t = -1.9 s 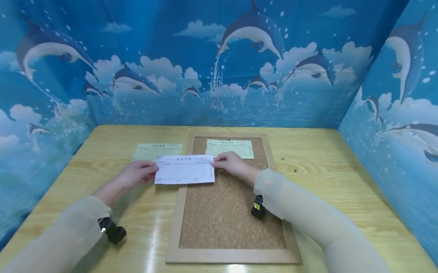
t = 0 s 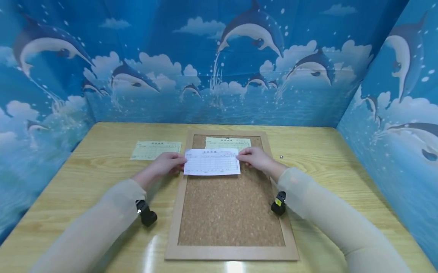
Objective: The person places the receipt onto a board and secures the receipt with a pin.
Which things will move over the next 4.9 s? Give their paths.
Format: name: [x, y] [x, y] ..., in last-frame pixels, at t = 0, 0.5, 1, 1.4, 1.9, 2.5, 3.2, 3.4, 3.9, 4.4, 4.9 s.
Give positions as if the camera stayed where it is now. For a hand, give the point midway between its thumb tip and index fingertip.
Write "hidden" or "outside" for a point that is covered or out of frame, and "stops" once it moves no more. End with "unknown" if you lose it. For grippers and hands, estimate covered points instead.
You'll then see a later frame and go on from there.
white paper receipt: [212, 162] [217, 162] [221, 162] [225, 164] [228, 166] [230, 168] stops
left hand: [187, 162] [190, 162] [195, 161] [199, 163] [202, 163] [204, 166] [220, 177] [221, 182] [220, 182] [220, 177] [220, 177]
right hand: [236, 158] [240, 158] [244, 159] [248, 160] [252, 162] [254, 165] [246, 166] [242, 170] stops

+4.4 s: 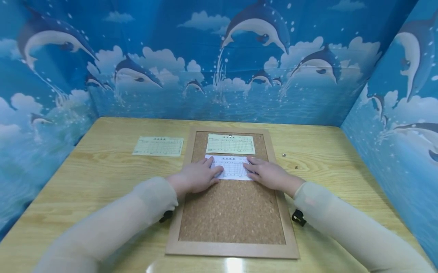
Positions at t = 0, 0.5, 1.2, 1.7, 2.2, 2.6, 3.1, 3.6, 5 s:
right hand: [245, 169] [245, 169] [246, 169] [249, 172] [256, 166] [269, 160] [285, 155] [292, 158] [284, 155]

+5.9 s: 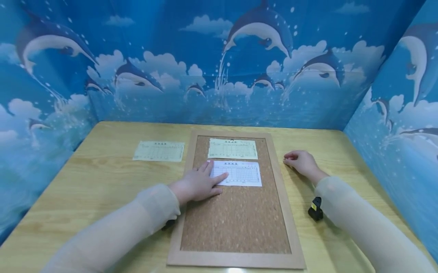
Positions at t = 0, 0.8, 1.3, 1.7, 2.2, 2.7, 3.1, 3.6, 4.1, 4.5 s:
small metal pin: [285, 159] [285, 158] [285, 159] [284, 155] [282, 154] [274, 155] [265, 155] [255, 154] [247, 152] [242, 155]
right hand: [284, 159] [284, 158] [284, 159] [283, 156] [282, 154] [273, 155] [264, 155] [253, 155] [246, 153] [240, 155]

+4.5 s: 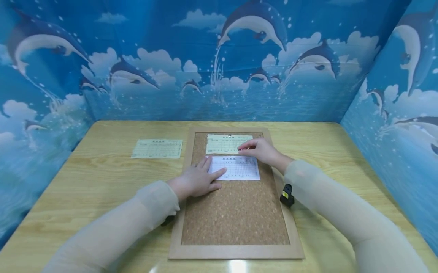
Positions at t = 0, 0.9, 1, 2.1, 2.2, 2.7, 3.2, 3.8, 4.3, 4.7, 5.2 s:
small metal pin: [239, 150] [232, 156] stops
right hand: [238, 151] [231, 155] stops

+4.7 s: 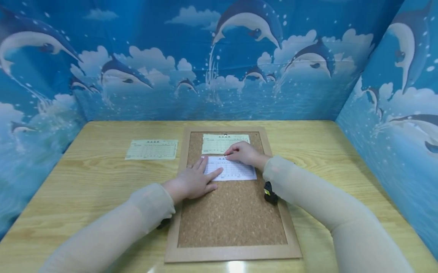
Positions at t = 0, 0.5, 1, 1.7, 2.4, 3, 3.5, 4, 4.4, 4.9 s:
right hand: [224, 156] [226, 155] [226, 163] stops

